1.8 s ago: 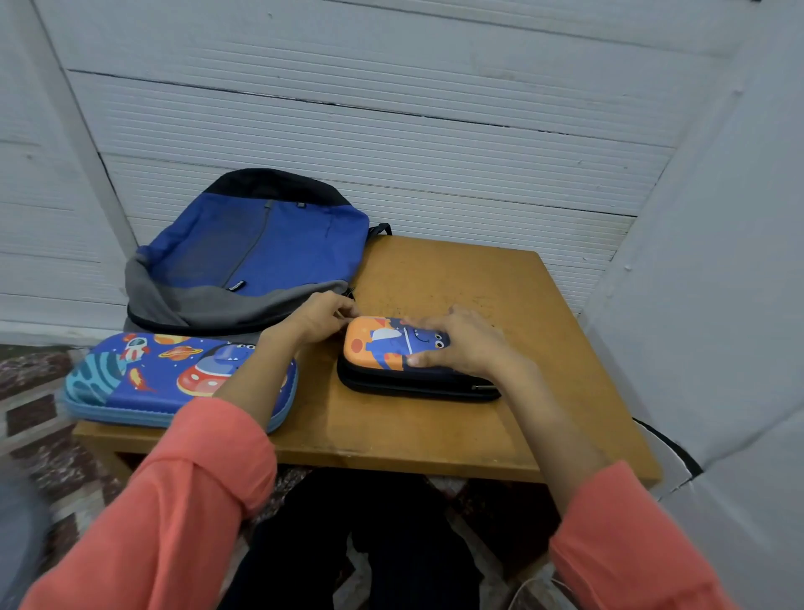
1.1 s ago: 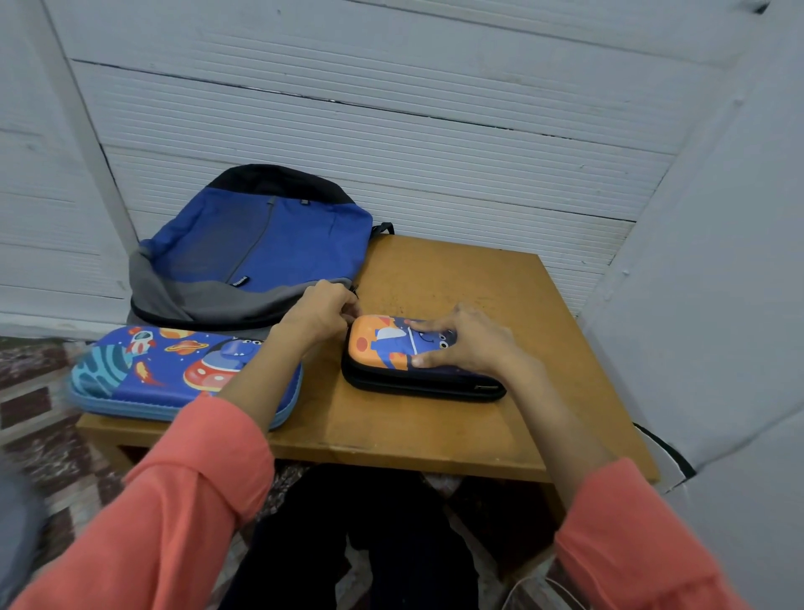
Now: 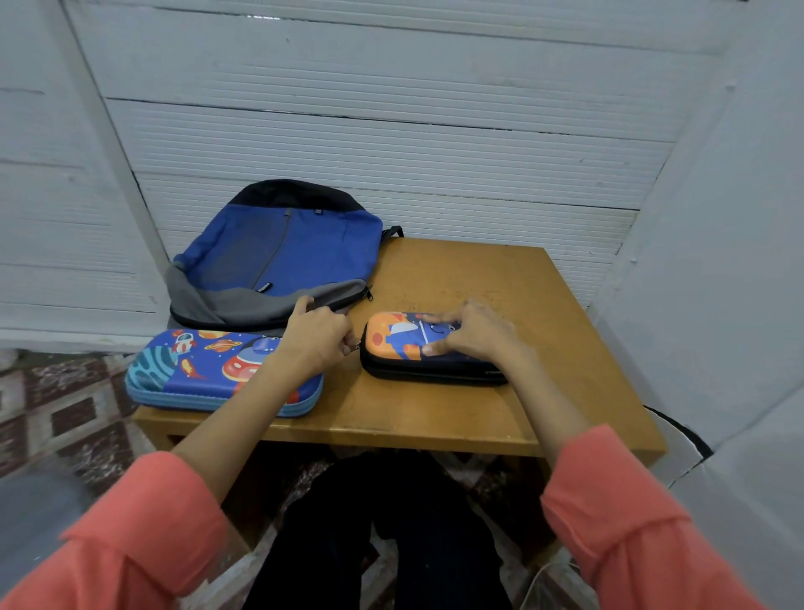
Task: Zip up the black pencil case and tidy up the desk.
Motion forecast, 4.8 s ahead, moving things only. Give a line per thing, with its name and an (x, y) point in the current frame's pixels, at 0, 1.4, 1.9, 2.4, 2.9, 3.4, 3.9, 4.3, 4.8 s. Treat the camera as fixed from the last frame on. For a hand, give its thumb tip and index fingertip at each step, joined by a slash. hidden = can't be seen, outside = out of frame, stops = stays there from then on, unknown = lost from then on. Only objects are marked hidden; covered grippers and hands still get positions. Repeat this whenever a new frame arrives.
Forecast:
left hand: (347, 337)/(352, 339) (373, 368)/(377, 366) (376, 320)/(382, 303) (397, 337)/(396, 312) stops
right hand: (418, 349)/(420, 313) (419, 349)/(424, 311) (425, 345)/(429, 314) (427, 355)/(439, 339) (370, 371)/(386, 373) (369, 395)/(381, 400) (372, 390)/(388, 396) (381, 374)/(400, 385) (455, 382)/(473, 396)

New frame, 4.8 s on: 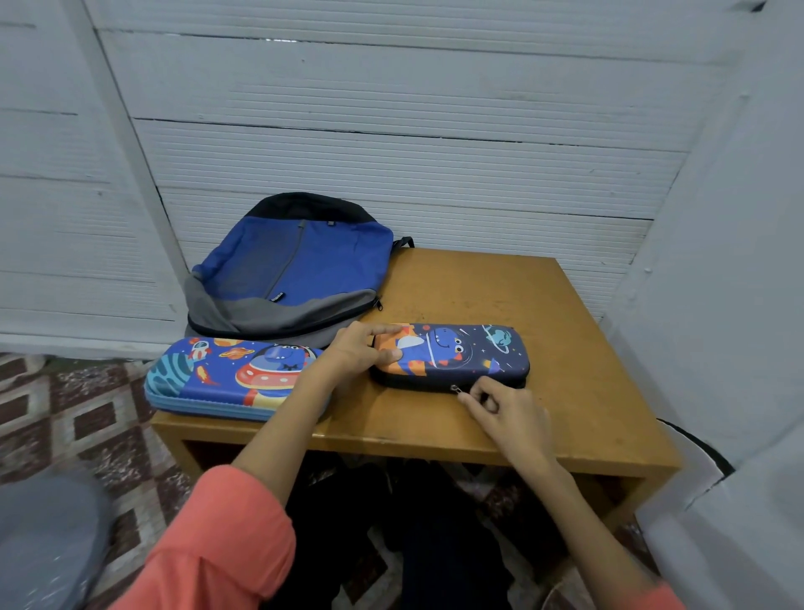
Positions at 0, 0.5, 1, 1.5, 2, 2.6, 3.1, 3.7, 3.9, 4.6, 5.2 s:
left hand: (401, 350)/(402, 322) (400, 350)/(404, 323) (457, 376)/(453, 322) (445, 387)/(471, 336) stops
right hand: (462, 392)/(481, 406) (489, 397)/(504, 411) (488, 397)/(501, 406) (491, 397)/(503, 410) (510, 398)/(524, 415) (526, 390)/(535, 409) (537, 378)/(545, 393) (532, 352)/(541, 368) (528, 347)/(536, 359) (515, 339)/(510, 340) (514, 336)/(507, 334)

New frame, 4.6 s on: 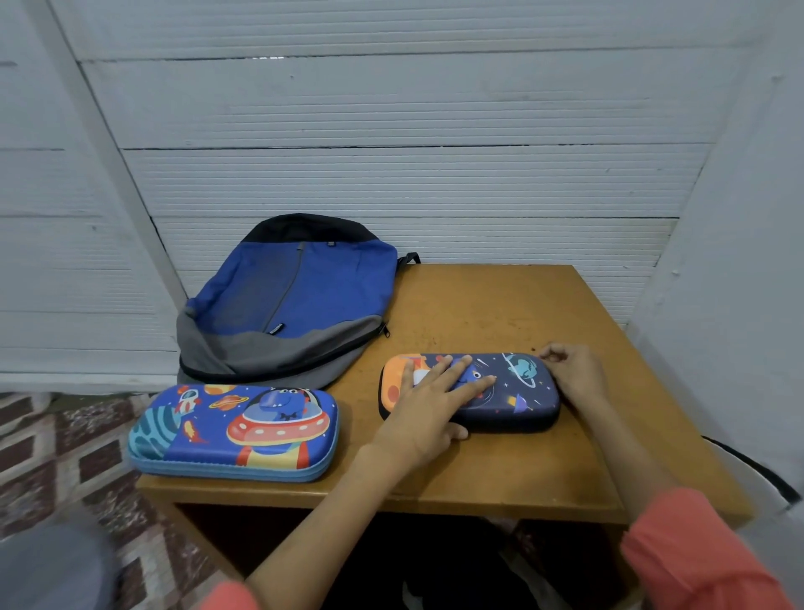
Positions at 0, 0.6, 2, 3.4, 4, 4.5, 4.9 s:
black dinosaur pencil case: (470, 390) (470, 390) (477, 393) (487, 409) (490, 406) (489, 397) (487, 370)
left hand: (462, 425)/(491, 368) (463, 425)/(490, 367) (459, 364)/(445, 338) (461, 400)/(439, 413) (494, 439)/(444, 375) (495, 429)/(445, 369) (493, 398)/(449, 350)
right hand: (539, 363)/(534, 364) (538, 360)/(530, 359) (510, 413)/(551, 389) (509, 403)/(516, 379) (457, 503)/(497, 383) (461, 485)/(491, 379) (466, 451)/(490, 355)

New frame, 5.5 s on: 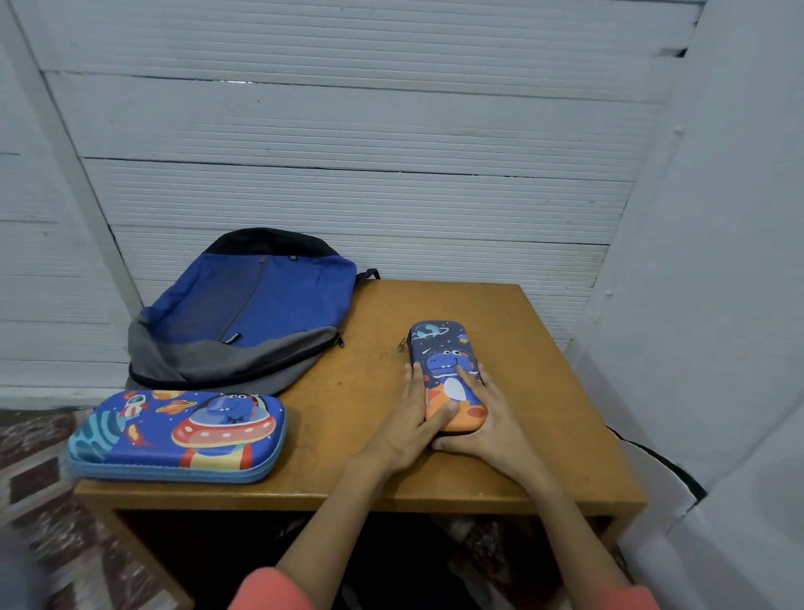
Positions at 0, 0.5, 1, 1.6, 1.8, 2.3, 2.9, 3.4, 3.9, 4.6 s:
black dinosaur pencil case: (447, 374) (498, 377) (540, 383) (555, 386) stops
blue spaceship pencil case: (176, 434) (176, 434) (176, 434) (176, 434) (176, 434) (176, 434) (176, 434) (176, 434) (185, 434) (265, 429)
left hand: (458, 402)/(417, 359) (514, 404)/(470, 361) (565, 412)/(510, 368) (583, 414)/(523, 370) (584, 415)/(522, 369) (561, 431)/(523, 382) (406, 401)/(399, 359) (198, 386)/(199, 353) (129, 415)/(109, 389) (219, 402)/(197, 381)
right hand: (432, 449)/(455, 366) (488, 446)/(509, 367) (537, 459)/(551, 374) (559, 463)/(568, 377) (560, 463)/(567, 377) (552, 457)/(568, 376) (403, 411)/(426, 352) (236, 477)/(278, 392) (214, 481)/(260, 398) (300, 477)/(332, 400)

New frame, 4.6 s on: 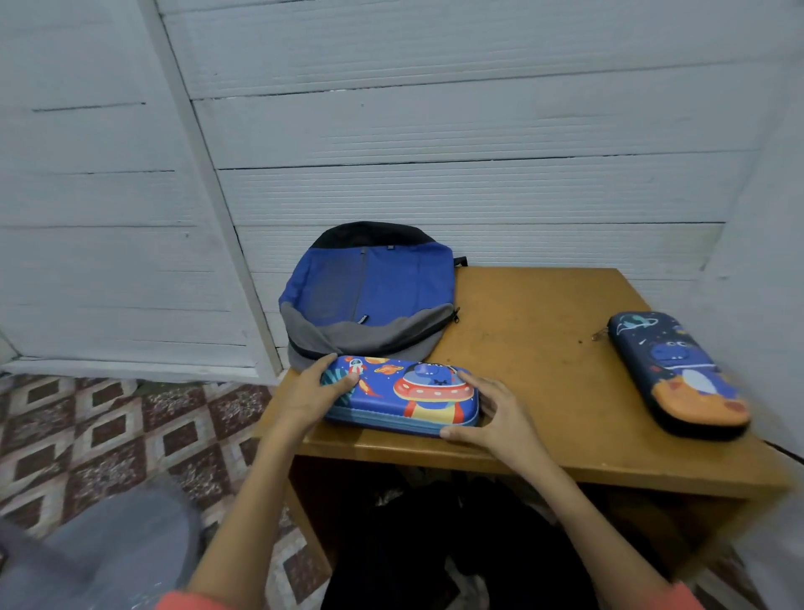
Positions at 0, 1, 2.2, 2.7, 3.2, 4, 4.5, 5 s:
blue spaceship pencil case: (397, 394) (451, 399) (455, 400) (469, 400) (470, 399) (483, 374) (510, 370) (563, 368)
left hand: (361, 369)/(335, 353) (406, 361)/(392, 348) (456, 383)/(432, 401) (471, 387)/(457, 398) (457, 382)/(452, 371) (471, 356)/(469, 349) (502, 350)/(491, 342) (553, 346)/(533, 338)
right hand: (440, 433)/(453, 371) (500, 428)/(533, 373) (514, 377)/(510, 366) (481, 364)/(485, 347) (475, 382)/(491, 356) (488, 357)/(499, 339) (518, 353)/(528, 337) (574, 351)/(577, 333)

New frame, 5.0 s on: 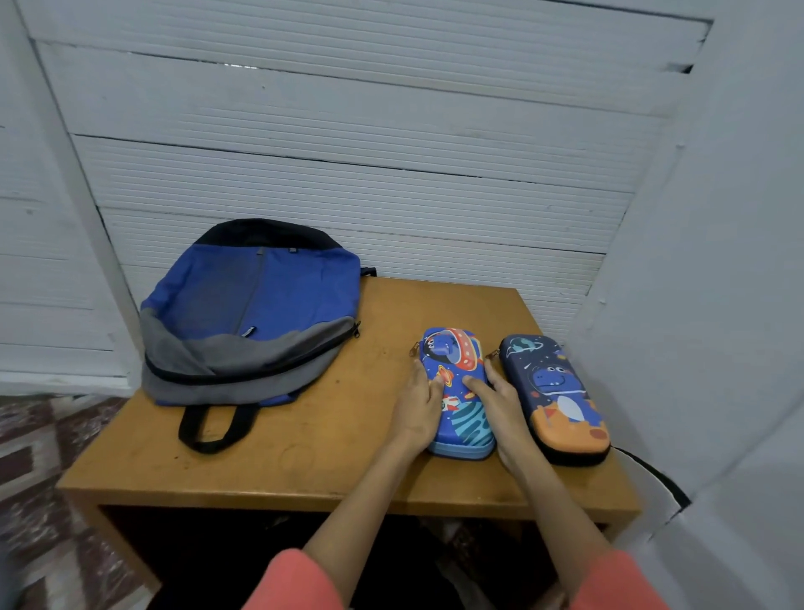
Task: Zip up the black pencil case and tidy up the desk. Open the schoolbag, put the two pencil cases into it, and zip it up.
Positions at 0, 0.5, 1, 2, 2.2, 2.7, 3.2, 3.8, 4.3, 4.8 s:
blue spaceship pencil case: (455, 391) (466, 392) (470, 393) (470, 388) (469, 386) (480, 388) stops
blue and gray schoolbag: (253, 313) (253, 313) (253, 313) (253, 313) (253, 313) (253, 313) (253, 313) (257, 318) (305, 322) (333, 333)
left hand: (443, 370)/(428, 358) (455, 370)/(436, 358) (458, 372)/(438, 357) (461, 382)/(451, 371) (463, 382)/(451, 374) (337, 339)/(323, 323) (162, 312)/(126, 316) (169, 353)/(172, 349) (222, 353)/(218, 332) (249, 371)/(246, 353)
right hand: (463, 376)/(469, 357) (475, 374)/(484, 355) (480, 373)/(493, 354) (446, 439)/(468, 372) (452, 440)/(468, 374) (397, 356)/(427, 313) (320, 306)/(355, 294) (326, 345)/(347, 317) (375, 348)/(391, 321) (408, 358)/(423, 323)

